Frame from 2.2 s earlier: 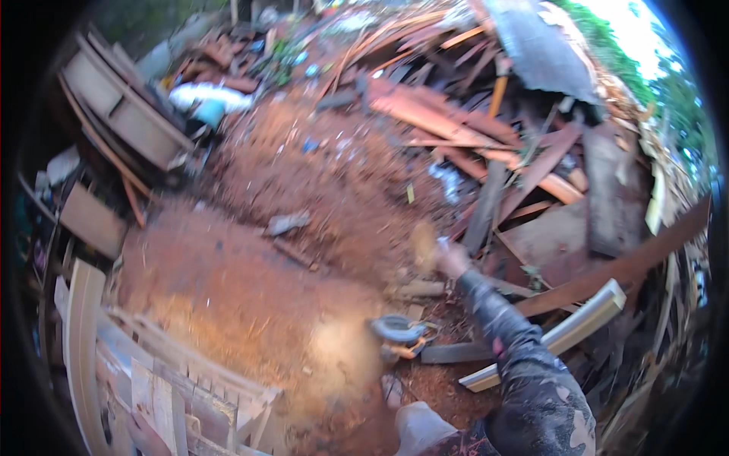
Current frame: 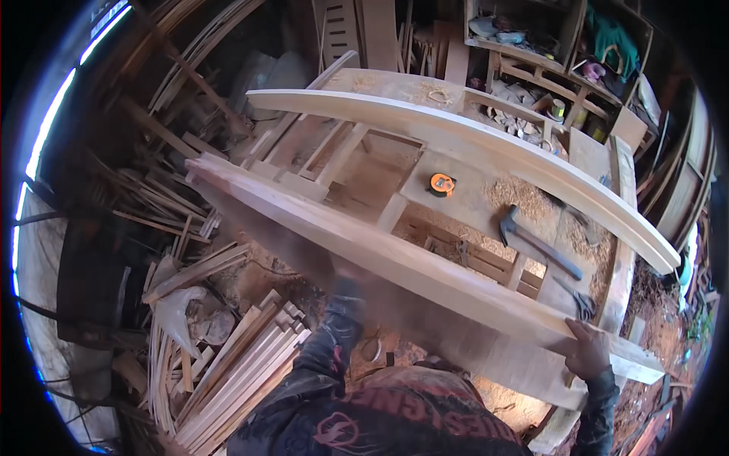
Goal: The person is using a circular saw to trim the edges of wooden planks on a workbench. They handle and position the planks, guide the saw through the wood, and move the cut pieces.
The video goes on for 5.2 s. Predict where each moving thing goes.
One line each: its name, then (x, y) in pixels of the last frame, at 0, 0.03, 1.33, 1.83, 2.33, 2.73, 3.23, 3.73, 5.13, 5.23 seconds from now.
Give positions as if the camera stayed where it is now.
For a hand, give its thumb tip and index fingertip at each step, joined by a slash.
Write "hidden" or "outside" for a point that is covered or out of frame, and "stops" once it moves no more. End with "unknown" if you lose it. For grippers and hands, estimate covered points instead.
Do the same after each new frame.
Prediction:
long pinkish wooden plank: (404, 262) (405, 259) (455, 190) (546, 230) stops
long yellowish wooden plank: (484, 142) (484, 142) (484, 142) (535, 176) (552, 202) (569, 301) (522, 344) (532, 319) (632, 359) (634, 351)
left hand: (329, 244)/(346, 237) (331, 243)/(349, 233) (391, 174)/(396, 186) (408, 103)/(403, 119) (377, 120)/(380, 124) (342, 176)/(345, 181) (333, 235)/(331, 238) (338, 229)/(326, 230) (618, 397)/(640, 386) (620, 398)/(641, 383)
right hand: (568, 356)/(570, 322) (568, 353)/(570, 319) (574, 237)/(582, 237) (635, 210)/(621, 230) (636, 238)/(628, 238) (654, 364)/(652, 347) (584, 405)/(584, 389) (582, 385)/(581, 372) outside outside

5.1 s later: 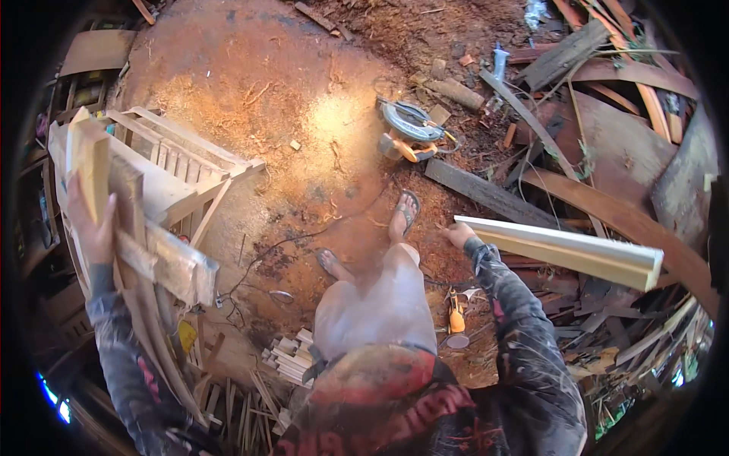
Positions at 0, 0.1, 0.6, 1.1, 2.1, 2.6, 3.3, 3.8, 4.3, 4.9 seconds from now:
orange circular saw: (411, 130) (411, 130) (407, 127) (377, 115) (416, 185) (371, 144) (373, 137) (246, 117) (35, 240) (48, 232)
long yellowish wooden plank: (89, 171) (84, 173) (47, 304) (110, 184) (107, 321) (113, 325) (121, 332) (109, 318) (104, 314) (101, 304)
left hand: (106, 193)/(75, 173) (102, 199)/(73, 178) (69, 303)/(59, 296) (124, 203)/(81, 174) (116, 175)/(79, 158) (117, 173)/(79, 161) (117, 167)/(82, 152) (96, 174)/(79, 164) (82, 171)/(76, 166) (89, 166)/(77, 166)
right hand: (437, 230)/(444, 234) (436, 224)/(445, 225) (412, 166)/(423, 155) (383, 126)/(391, 132) (443, 183)/(442, 180) (391, 132)/(391, 134) (387, 126)/(388, 126) (306, 106)/(302, 97) (44, 258)/(58, 200) (55, 208)/(78, 172)

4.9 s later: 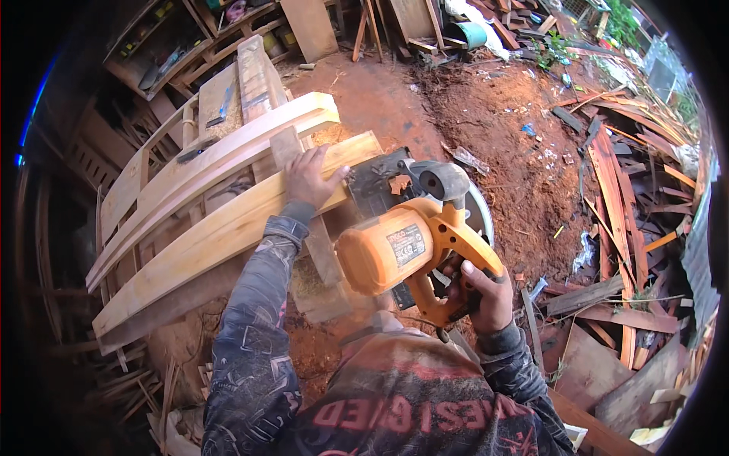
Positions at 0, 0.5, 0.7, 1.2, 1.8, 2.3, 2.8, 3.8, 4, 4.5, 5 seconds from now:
orange circular saw: (419, 239) (404, 228) (405, 223) (402, 226) (409, 225) (407, 230) (413, 224) (409, 227) stops
long yellowish wooden plank: (222, 231) (218, 236) (215, 232) (212, 233) (211, 231) (207, 245) stops
right hand: (467, 264)/(458, 251) (458, 251)/(450, 243) (457, 251)/(449, 242) (460, 248)/(449, 239) (463, 245)/(451, 239) (474, 240)/(458, 241) (479, 236)/(466, 234) (477, 239)/(465, 238) stops

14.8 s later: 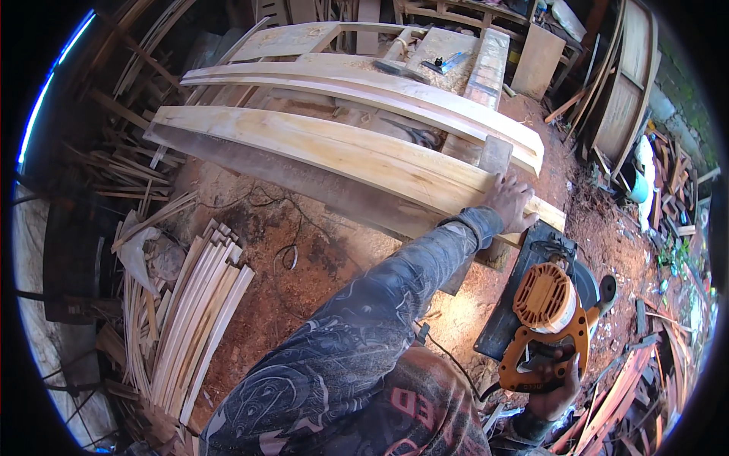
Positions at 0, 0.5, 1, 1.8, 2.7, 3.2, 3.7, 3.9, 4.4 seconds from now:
orange circular saw: (546, 304) (551, 309) (555, 312) (549, 306) (549, 301) (553, 295) (556, 284) (559, 278) (563, 260)
long yellowish wooden plank: (359, 154) (387, 165) (436, 170) (448, 178) (448, 175) (449, 174) (448, 172) (449, 172) (448, 166)
left hand: (534, 217)/(529, 191) (531, 216)/(527, 191) (527, 216)/(527, 190) (530, 215)/(528, 191) (528, 211)/(524, 190) (528, 209)/(525, 191) (522, 202)/(521, 189) (520, 199)/(521, 190) (516, 199)/(519, 190)
right hand: (580, 356)/(570, 345) (573, 355)/(566, 342) (566, 359)/(558, 353) (563, 363)/(556, 357) (563, 361)/(559, 353) (570, 353)/(563, 344) (575, 341)/(568, 333) (578, 334)/(572, 325) (585, 315)/(576, 308)

